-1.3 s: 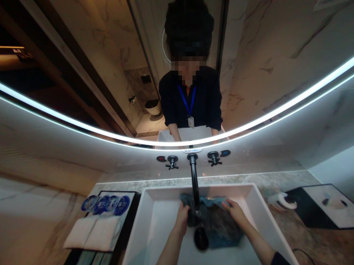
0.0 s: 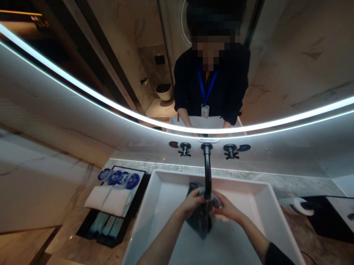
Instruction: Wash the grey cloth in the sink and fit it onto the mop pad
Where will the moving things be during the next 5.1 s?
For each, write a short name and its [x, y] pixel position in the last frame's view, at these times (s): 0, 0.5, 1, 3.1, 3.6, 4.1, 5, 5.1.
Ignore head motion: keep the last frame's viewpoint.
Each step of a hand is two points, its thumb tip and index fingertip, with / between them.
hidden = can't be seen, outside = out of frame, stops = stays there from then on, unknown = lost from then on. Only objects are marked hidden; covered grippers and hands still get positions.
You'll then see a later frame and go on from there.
grey-blue cloth: [200, 210] [203, 212] [200, 207] [203, 205] [212, 204] [223, 202] [197, 204] [197, 203]
left hand: [209, 198]/[209, 193] [192, 195]/[186, 185] [203, 208]/[201, 198] [181, 198]/[177, 200] unknown
right hand: [212, 212]/[210, 192] [212, 200]/[211, 193] [205, 205]/[203, 198] [218, 204]/[219, 196] unknown

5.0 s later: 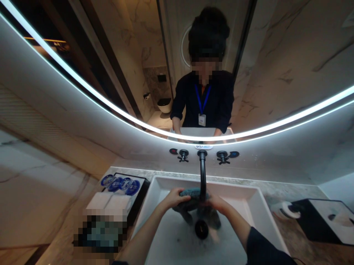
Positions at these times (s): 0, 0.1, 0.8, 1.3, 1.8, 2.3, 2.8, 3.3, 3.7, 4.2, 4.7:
grey-blue cloth: [195, 205] [194, 205] [223, 207] [219, 212] [199, 208] [189, 207] [201, 205] [213, 211] [201, 213] [202, 216] [201, 211]
left hand: [190, 198]/[187, 199] [186, 198]/[184, 198] [210, 203]/[211, 197] [216, 211]/[214, 191] [195, 206]/[198, 197] [186, 198]/[186, 192] [194, 207]/[191, 192] [210, 207]/[212, 196] [202, 215]/[203, 194] [210, 208]/[206, 202] [205, 201]/[204, 199]
right hand: [199, 204]/[196, 198] [197, 203]/[193, 195] [224, 189]/[218, 191] [216, 193]/[210, 194] [203, 200]/[201, 193] [197, 206]/[196, 206] [208, 192]/[205, 195] [221, 200]/[217, 199] [210, 204]/[203, 198] [199, 222]/[196, 211] [196, 214]/[195, 211]

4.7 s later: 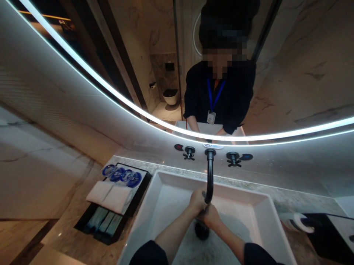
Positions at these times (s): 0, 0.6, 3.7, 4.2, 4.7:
grey-blue cloth: [203, 212] [213, 205] [217, 204] [177, 191] [172, 191]
left hand: [208, 203]/[208, 200] [217, 209]/[215, 192] [209, 188]/[216, 191] [178, 187]/[176, 182] [173, 189]/[170, 185]
right hand: [197, 215]/[197, 212] [210, 218]/[208, 196] [218, 210]/[217, 196] [197, 193]/[195, 190] [155, 231]/[154, 213]

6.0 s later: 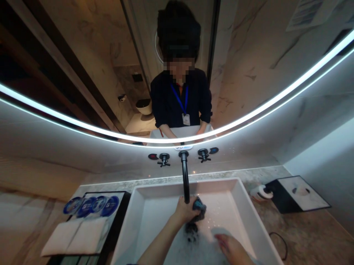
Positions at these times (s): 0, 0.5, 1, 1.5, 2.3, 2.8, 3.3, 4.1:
grey-blue cloth: [198, 210] [198, 216] [175, 199] [174, 207] [161, 222] [165, 217] [168, 214] [191, 218]
left hand: [199, 214]/[199, 204] [198, 226]/[202, 207] [173, 193]/[172, 189] [171, 200]/[169, 196] [158, 217]/[156, 211] [162, 213]/[160, 207] [163, 208]/[160, 205] [183, 210]/[179, 208]
right hand: [220, 247]/[213, 240] [222, 249]/[213, 229] outside/[209, 242] [201, 246]/[196, 232] unknown

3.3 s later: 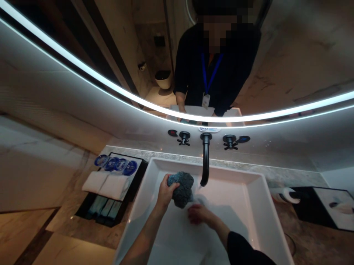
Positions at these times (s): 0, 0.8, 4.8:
grey-blue cloth: [181, 188] [200, 196] [194, 191]
left hand: [177, 183]/[174, 179] [193, 187]/[189, 184] [195, 182]/[197, 185]
right hand: [187, 211]/[186, 215] [205, 188]/[211, 191] [196, 180]/[197, 185]

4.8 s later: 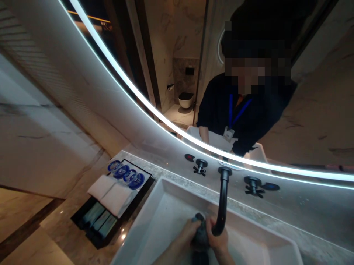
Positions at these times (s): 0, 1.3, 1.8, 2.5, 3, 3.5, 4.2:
grey-blue cloth: [201, 234] [203, 238] [209, 236] [201, 229] [198, 228] [203, 240] [208, 237]
right hand: [206, 219]/[205, 225] [207, 226]/[209, 227] [189, 241]/[191, 255] [218, 225]/[215, 224] [210, 228]/[205, 228] [210, 228]/[205, 228] [223, 237]/[224, 230]

